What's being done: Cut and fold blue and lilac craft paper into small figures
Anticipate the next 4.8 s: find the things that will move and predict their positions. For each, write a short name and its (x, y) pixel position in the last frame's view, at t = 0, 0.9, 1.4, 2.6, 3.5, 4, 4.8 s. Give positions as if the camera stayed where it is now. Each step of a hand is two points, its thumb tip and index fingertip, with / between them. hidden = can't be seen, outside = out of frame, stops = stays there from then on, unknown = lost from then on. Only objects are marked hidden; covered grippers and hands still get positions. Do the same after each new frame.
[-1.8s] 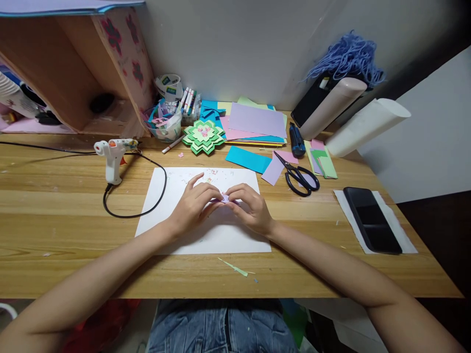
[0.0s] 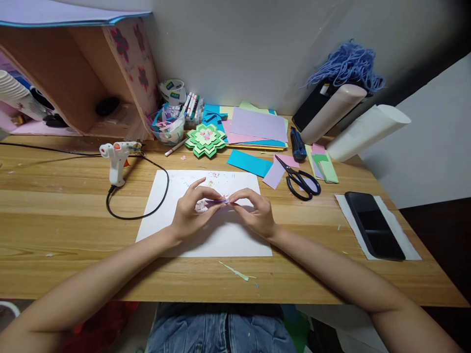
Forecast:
small folded lilac paper: (226, 201) (226, 200) (227, 200) (223, 190) (223, 195) (224, 199) (227, 204)
left hand: (222, 206)/(221, 198) (224, 205)/(219, 192) (222, 204)/(219, 192) (219, 192)/(216, 192) (218, 195)/(218, 196) (218, 199)/(219, 201) (227, 205)/(223, 195)
right hand: (232, 204)/(231, 203) (231, 205)/(230, 202) (232, 204)/(233, 204) (230, 194)/(235, 187) (227, 198)/(227, 190) (225, 201)/(229, 199) (225, 200)/(227, 201)

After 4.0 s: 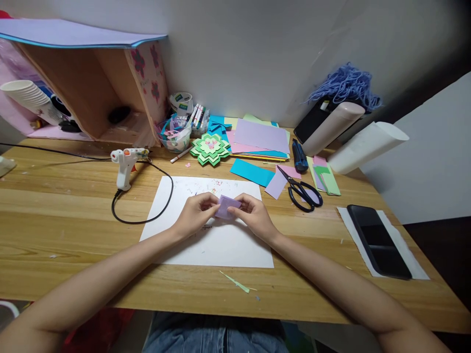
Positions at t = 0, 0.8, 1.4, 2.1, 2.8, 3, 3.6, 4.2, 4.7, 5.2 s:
left hand: (221, 207)/(222, 209) (229, 213)/(226, 203) (235, 219)/(231, 205) (227, 207)/(220, 191) (225, 206)/(222, 193) (225, 208)/(223, 194) (225, 205)/(225, 198) (227, 204)/(229, 209) (225, 202)/(225, 211) (225, 205)/(226, 211)
right hand: (228, 209)/(232, 207) (228, 208)/(230, 209) (229, 206)/(231, 208) (233, 200)/(236, 204) (230, 207)/(233, 195) (232, 205)/(235, 200) (232, 205)/(235, 205) (229, 207)/(232, 208) (232, 204)/(234, 206) (231, 207)/(237, 205)

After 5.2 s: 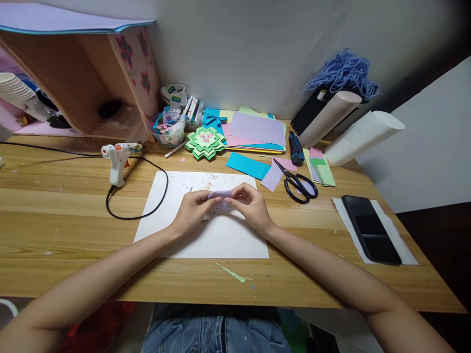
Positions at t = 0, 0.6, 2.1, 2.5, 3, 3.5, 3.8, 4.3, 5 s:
small folded lilac paper: (222, 196) (223, 201) (224, 201) (224, 201) (225, 215) (224, 200) (223, 201) (222, 202) (225, 200)
right hand: (226, 200)/(232, 198) (224, 202)/(224, 200) (228, 202)/(229, 198) (232, 204)/(233, 202) (230, 201)/(231, 201) (228, 204)/(227, 198) (227, 205)/(225, 203) (228, 206)/(225, 205) (230, 202)/(230, 201)

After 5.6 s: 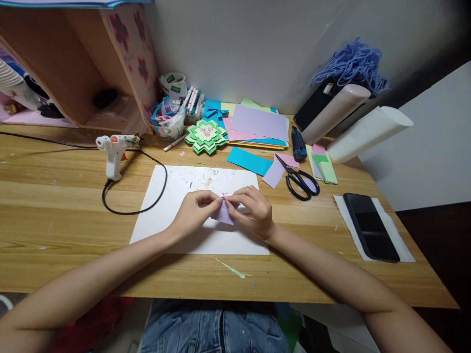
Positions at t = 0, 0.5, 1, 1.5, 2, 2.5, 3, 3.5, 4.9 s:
small folded lilac paper: (223, 212) (222, 214) (221, 213) (220, 211) (217, 209) (222, 210) (220, 205) (219, 201) (221, 206)
left hand: (224, 200)/(225, 207) (221, 201)/(222, 211) (223, 198)/(222, 207) (222, 200)/(222, 207) (222, 196)/(219, 203) (222, 200)/(221, 203) (221, 194)/(220, 198) (219, 190)/(218, 195) (225, 199)/(225, 199)
right hand: (230, 203)/(225, 201) (228, 204)/(223, 205) (228, 206)/(224, 206) (224, 206)/(225, 204) (224, 209)/(223, 205) (224, 203)/(224, 203) (226, 200)/(224, 200) (228, 200)/(228, 189) (227, 200)/(227, 198)

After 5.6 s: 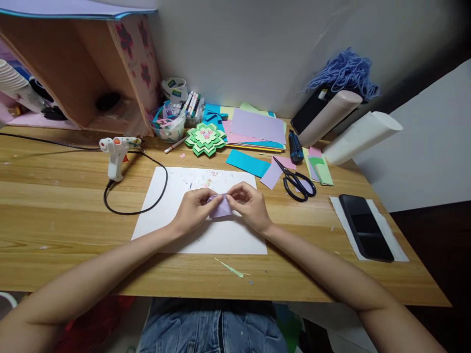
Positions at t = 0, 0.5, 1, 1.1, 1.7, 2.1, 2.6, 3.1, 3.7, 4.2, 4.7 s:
small folded lilac paper: (222, 207) (222, 205) (221, 192) (221, 191) (223, 192) (224, 192) (224, 186) stops
right hand: (227, 198)/(228, 195) (224, 197)/(224, 193) (234, 203)/(223, 202) (231, 204)/(221, 202) (227, 201)/(227, 202) (226, 202)/(228, 202) (226, 194)/(232, 196) (224, 199)/(231, 199) (225, 197)/(235, 194) (224, 199)/(233, 188) (228, 193)/(233, 189)

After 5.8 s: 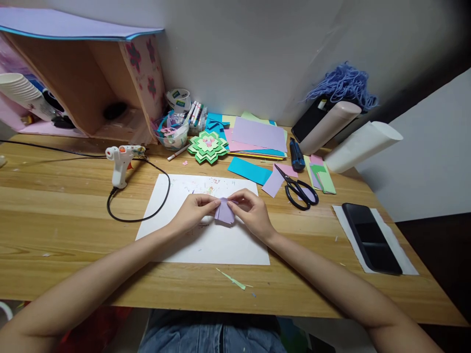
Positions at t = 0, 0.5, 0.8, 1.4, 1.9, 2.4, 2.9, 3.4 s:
right hand: (230, 203)/(229, 201) (229, 210)/(225, 209) (230, 211)/(224, 211) (223, 212)/(225, 209) (223, 213)/(222, 207) (225, 212)/(222, 200) (228, 208)/(227, 200) (229, 205)/(228, 197)

